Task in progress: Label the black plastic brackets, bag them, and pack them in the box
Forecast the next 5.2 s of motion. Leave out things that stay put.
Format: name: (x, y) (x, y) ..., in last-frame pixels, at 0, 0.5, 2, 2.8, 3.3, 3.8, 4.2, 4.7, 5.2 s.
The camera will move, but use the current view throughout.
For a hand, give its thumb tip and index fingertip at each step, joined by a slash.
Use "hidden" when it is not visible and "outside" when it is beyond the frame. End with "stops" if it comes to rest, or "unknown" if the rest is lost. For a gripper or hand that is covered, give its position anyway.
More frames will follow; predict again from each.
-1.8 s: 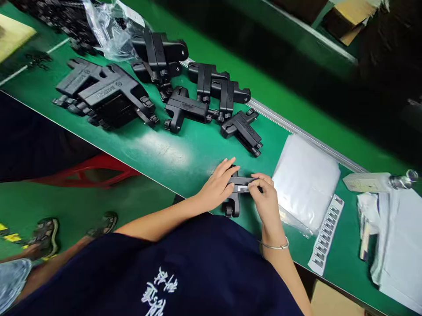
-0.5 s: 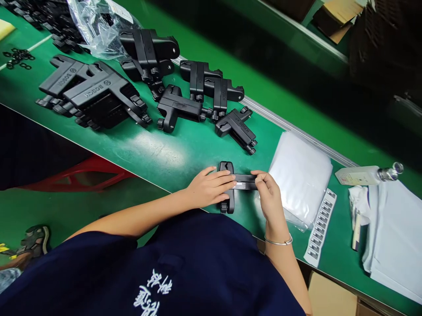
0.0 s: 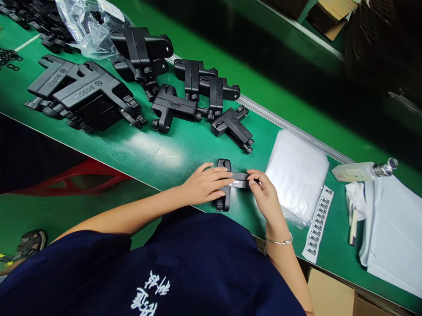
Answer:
black plastic bracket with label: (231, 181) (237, 186) (240, 189) (240, 189) (241, 190) (241, 189) (246, 191) (241, 190) (239, 191)
small white barcode label: (238, 184) (239, 191) (239, 191) (238, 192) (235, 192) (234, 193) (238, 194) (240, 194) (243, 197)
long pale tweezers: (353, 226) (360, 213) (314, 224) (277, 224) (330, 228) (361, 234) (346, 229) stops
left hand: (222, 191)/(232, 182) (224, 195)/(242, 182) (235, 194)/(242, 188) (234, 194)/(242, 187) (234, 193)/(240, 194) (238, 196)/(239, 194) (238, 195)/(243, 195) (236, 198)/(244, 182) (233, 199)/(240, 182)
right hand: (250, 182)/(246, 182) (360, 222)/(353, 217) (297, 225)/(290, 212) (265, 215)/(266, 215) (319, 224)/(331, 215) (353, 238)/(369, 227) (287, 206)/(282, 204) (249, 198)/(247, 201) (252, 193)/(250, 199)

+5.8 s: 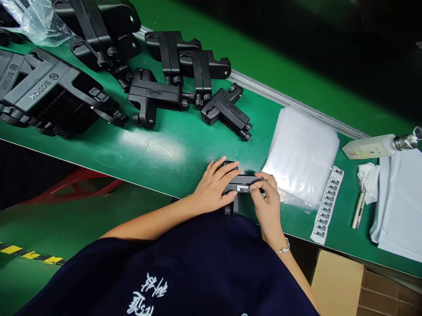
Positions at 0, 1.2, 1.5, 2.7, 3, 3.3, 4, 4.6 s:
left hand: (234, 191)/(240, 172) (231, 202)/(236, 189) (231, 203)/(236, 189) (230, 202)/(235, 190) (229, 202)/(238, 189) (230, 202)/(236, 190) (231, 201)/(237, 190) (225, 208)/(234, 193)
right hand: (252, 185)/(251, 192) (252, 186)/(250, 192) (252, 186)/(252, 193) (252, 186)/(251, 194) (251, 185)/(251, 193) (251, 185)/(250, 193) (265, 187)/(264, 176) (256, 194)/(256, 175)

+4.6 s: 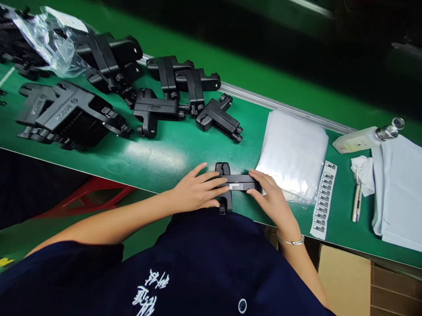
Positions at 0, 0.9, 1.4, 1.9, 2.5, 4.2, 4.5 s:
black plastic bracket with label: (232, 183) (317, 213) (324, 218) (324, 208) (253, 210) hidden hidden
small white barcode label: (235, 187) hidden hidden hidden (259, 213) hidden hidden
clear plastic bag: hidden (297, 160) (273, 153) (233, 141) (234, 157) (235, 193) hidden
left hand: (220, 204)/(229, 190) (288, 171)/(284, 174) (267, 176)/(256, 177) (245, 183)/(253, 166) (241, 175)/(237, 181) (296, 231)/(287, 230) (248, 203)/(261, 191)
right hand: (249, 190)/(248, 173) (322, 227)/(344, 222) (328, 232)/(349, 225) (342, 227)/(309, 210) (268, 225)/(269, 207) unknown

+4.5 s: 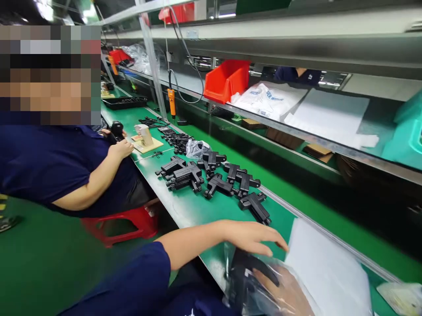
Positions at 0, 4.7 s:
left hand: (276, 269)/(286, 268) (290, 299)/(295, 294)

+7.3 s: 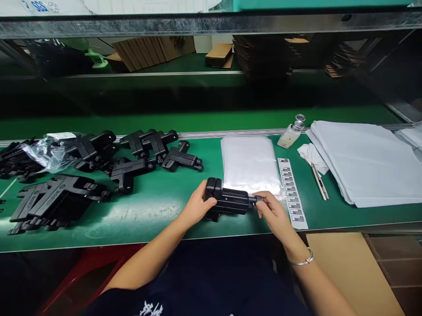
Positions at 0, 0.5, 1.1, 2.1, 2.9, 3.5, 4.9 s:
black plastic bracket: (228, 200) (221, 200) (216, 203) (213, 204) (226, 197) (220, 205) (210, 201)
left hand: (215, 197)/(217, 187) (200, 194)/(209, 185) (190, 223)/(199, 192) (187, 209)/(197, 193) (169, 201)/(196, 179) (191, 224)/(194, 192) (191, 200)/(194, 184)
right hand: (257, 201)/(251, 198) (246, 206)/(247, 190) (234, 211)/(232, 194) (241, 205)/(236, 199) (236, 210)/(239, 193) (230, 216)/(233, 193) (241, 199)/(238, 193)

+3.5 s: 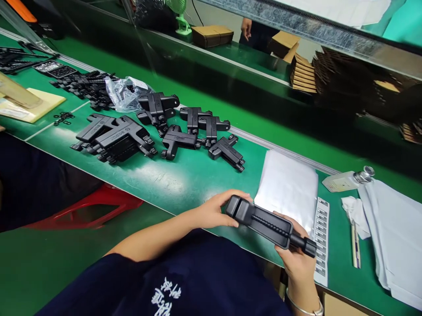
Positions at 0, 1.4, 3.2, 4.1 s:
black plastic bracket: (265, 224) (259, 215) (254, 207) (255, 205)
left hand: (242, 231)/(250, 200) (250, 208)/(247, 189) (239, 185)/(240, 182) (242, 184)/(243, 181)
right hand: (273, 241)/(280, 217) (292, 230)/(286, 221) (277, 216)/(269, 219) (280, 212)/(274, 210)

